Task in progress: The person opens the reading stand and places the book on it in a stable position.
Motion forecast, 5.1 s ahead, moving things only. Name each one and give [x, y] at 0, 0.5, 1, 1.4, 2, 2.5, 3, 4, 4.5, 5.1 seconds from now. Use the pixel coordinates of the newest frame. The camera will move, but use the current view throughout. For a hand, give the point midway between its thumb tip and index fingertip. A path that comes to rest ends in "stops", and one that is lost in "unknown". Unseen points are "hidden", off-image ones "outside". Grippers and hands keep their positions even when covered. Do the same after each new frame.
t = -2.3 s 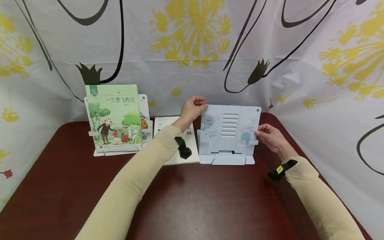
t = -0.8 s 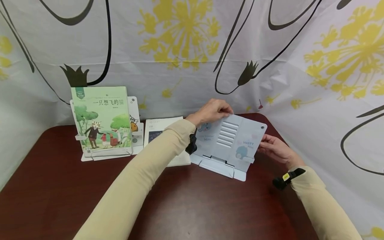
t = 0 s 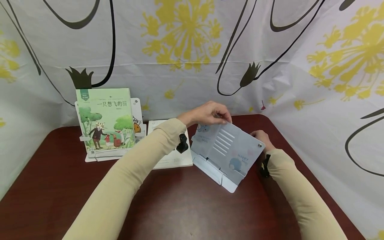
light blue metal reading stand: [222, 152] [221, 155] [220, 158] [218, 158] [216, 155] [211, 148] stops
left hand: [232, 123] [229, 126] [222, 130] [218, 131] [216, 124] [213, 114] [216, 113] [220, 112] [221, 111] [226, 114]

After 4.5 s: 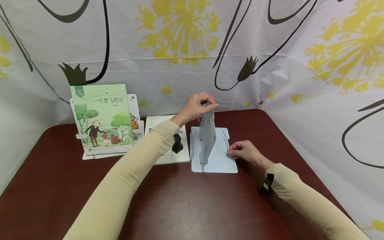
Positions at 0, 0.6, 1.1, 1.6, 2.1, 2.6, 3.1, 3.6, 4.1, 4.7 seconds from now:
light blue metal reading stand: [208, 141] [208, 143] [213, 144] [216, 145] [217, 145] [218, 145] [218, 144] [219, 144] [219, 143] [225, 135]
left hand: [219, 106] [224, 109] [234, 114] [239, 117] [243, 120] [245, 120] [245, 112] [230, 114] [228, 118] [217, 113]
right hand: [233, 153] [231, 159] [232, 161] [232, 162] [232, 162] [232, 162] [234, 164] [226, 171] [221, 165] [247, 153]

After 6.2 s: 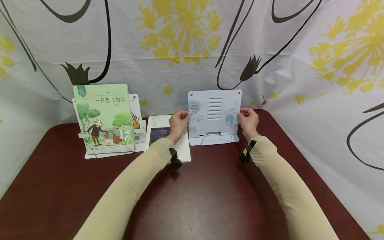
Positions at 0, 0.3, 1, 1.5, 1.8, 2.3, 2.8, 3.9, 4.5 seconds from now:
white book with dark cover picture: [167, 137] [167, 137] [167, 137] [167, 137] [167, 137] [168, 139] [167, 141] [220, 87] [216, 97]
left hand: [193, 115] [193, 113] [185, 116] [146, 142] [146, 147] [151, 150] [149, 158] [197, 106] [197, 111]
right hand: [243, 112] [242, 111] [244, 112] [200, 143] [195, 144] [193, 144] [192, 146] [240, 101] [238, 108]

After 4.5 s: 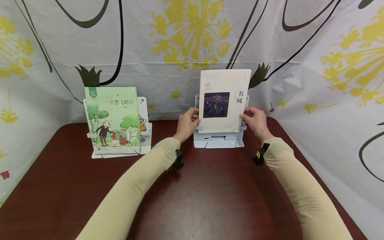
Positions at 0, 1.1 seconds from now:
white book with dark cover picture: [223, 102] [219, 113]
right hand: [245, 114] [243, 123]

